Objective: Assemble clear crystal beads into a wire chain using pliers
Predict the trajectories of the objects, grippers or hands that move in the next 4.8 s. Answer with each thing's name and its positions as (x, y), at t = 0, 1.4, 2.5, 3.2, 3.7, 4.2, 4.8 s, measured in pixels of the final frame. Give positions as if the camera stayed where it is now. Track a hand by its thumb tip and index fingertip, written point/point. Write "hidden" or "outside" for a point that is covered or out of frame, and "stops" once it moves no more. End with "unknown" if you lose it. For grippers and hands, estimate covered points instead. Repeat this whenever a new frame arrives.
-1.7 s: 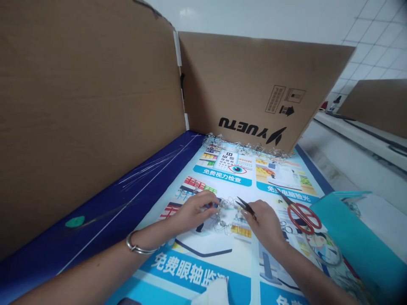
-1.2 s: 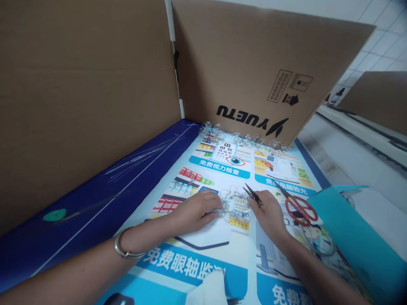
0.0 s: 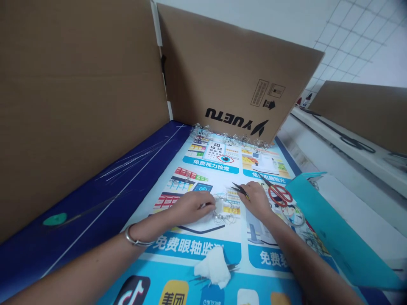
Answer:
yellow-handled needle-nose pliers: (244, 192) (243, 184) stops
looped silver wire chain with clear crystal beads: (225, 210) (228, 203) (222, 200) (224, 199) (225, 200) (228, 198) (228, 198)
left hand: (214, 205)/(215, 208) (220, 215)/(225, 206) (214, 210)/(220, 211) (209, 187)/(210, 188) (214, 193)/(213, 191) (221, 209)/(227, 212) (220, 209)/(227, 212)
right hand: (241, 193)/(241, 188) (242, 204)/(236, 199) (235, 208)/(229, 207) (242, 199)/(235, 194) (239, 198)/(235, 196) (238, 201)/(238, 199) (237, 204)/(236, 203)

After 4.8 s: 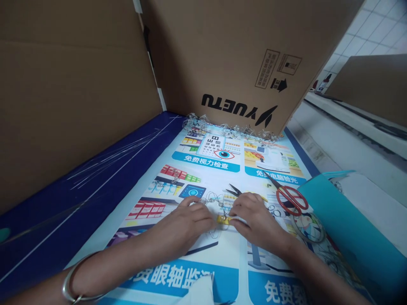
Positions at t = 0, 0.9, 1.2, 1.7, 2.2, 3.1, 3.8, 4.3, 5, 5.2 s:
looped silver wire chain with clear crystal beads: (220, 211) (219, 212) (220, 212) (217, 212) (217, 214) (218, 214) (213, 215) (213, 216) (221, 215) (221, 213)
left hand: (207, 228)/(217, 232) (206, 235)/(212, 240) (203, 234)/(210, 238) (202, 235)/(211, 234) (209, 232)/(205, 232) (212, 234)/(204, 233) (193, 199)/(195, 199) (198, 202)/(195, 206) (215, 242)/(226, 229) (215, 239)/(224, 233)
right hand: (233, 219)/(231, 217) (234, 222)/(232, 223) (236, 222)/(235, 223) (232, 225)/(225, 209) (229, 226)/(228, 215) (232, 222)/(230, 225) (240, 210)/(236, 210) (237, 213)/(234, 212) (237, 216)/(238, 222) (236, 215)/(237, 221)

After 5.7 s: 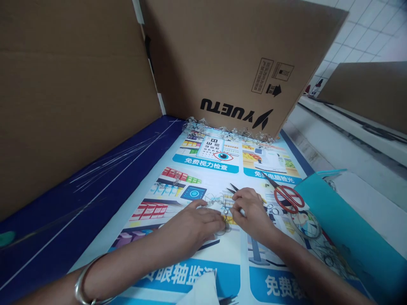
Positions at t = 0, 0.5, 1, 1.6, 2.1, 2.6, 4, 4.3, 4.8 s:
looped silver wire chain with clear crystal beads: (223, 211) (214, 216) stops
left hand: (217, 234)/(229, 232) (194, 196)/(200, 193) (190, 203)/(196, 204) (194, 215)/(198, 208) (194, 211)/(200, 204) (193, 212)/(207, 200) (194, 211)/(208, 201) (192, 208)/(209, 200) (192, 206)/(210, 200)
right hand: (236, 209)/(238, 214) (236, 212)/(235, 213) (231, 222)/(230, 210) (231, 220)/(225, 206) (231, 220)/(225, 206) (232, 218)/(225, 202) (235, 220)/(225, 201) (234, 219)/(223, 202) (235, 218)/(222, 203)

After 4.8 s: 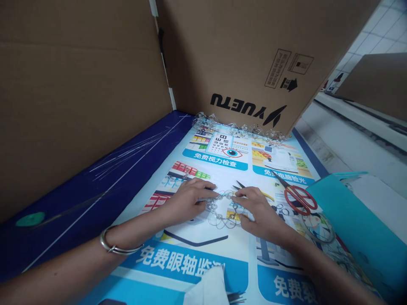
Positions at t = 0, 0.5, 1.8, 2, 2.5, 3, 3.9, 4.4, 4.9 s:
left hand: (202, 200)/(220, 196) (204, 200)/(218, 192) (202, 198)/(216, 193) (202, 198)/(216, 193) (202, 192)/(211, 187) (208, 215)/(212, 217) stops
right hand: (245, 216)/(232, 200) (244, 215)/(233, 199) (234, 238)/(225, 225) (233, 239)/(224, 225) (233, 243)/(220, 224) (233, 241)/(223, 223) (220, 258)/(211, 247) (227, 250)/(218, 244) (230, 246)/(219, 234)

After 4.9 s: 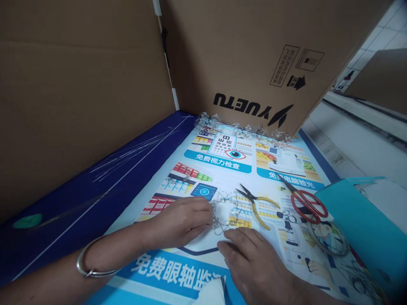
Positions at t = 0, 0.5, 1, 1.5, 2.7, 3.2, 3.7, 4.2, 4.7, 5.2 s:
left hand: (209, 225)/(211, 228) (204, 226)/(206, 227) (203, 212)/(204, 211) (203, 209)/(206, 209) (191, 203)/(192, 201) (204, 212)/(194, 218) (219, 221)/(211, 221) (233, 229)/(225, 224) (234, 227)/(228, 222) (212, 245)/(216, 231)
right hand: (232, 261)/(219, 246) (229, 263)/(220, 252) (228, 263)/(218, 251) (228, 263)/(219, 251) (237, 244)/(228, 224) (247, 231)/(246, 233) (259, 238)/(258, 239) (269, 243)/(266, 240) (270, 240)/(266, 242) (268, 240)/(259, 230)

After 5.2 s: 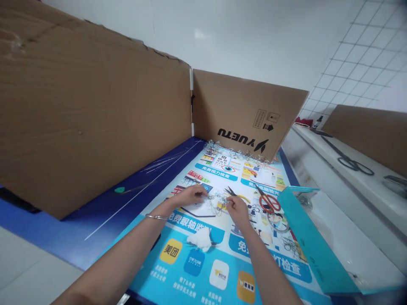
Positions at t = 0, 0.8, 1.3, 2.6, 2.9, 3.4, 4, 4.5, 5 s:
left hand: (205, 200)/(207, 197) (213, 206)/(217, 208) (217, 208)/(216, 209) (213, 203)/(216, 199) (213, 202)/(216, 199) (212, 200)/(211, 201) (212, 204)/(219, 193) (210, 208)/(215, 193) (209, 207)/(207, 201)
right hand: (230, 204)/(227, 201) (223, 205)/(220, 202) (226, 204)/(222, 203) (228, 203)/(224, 200) (230, 202)/(225, 201) (231, 204)/(228, 204) (231, 207)/(224, 195) (228, 206)/(224, 196) (219, 207)/(223, 199)

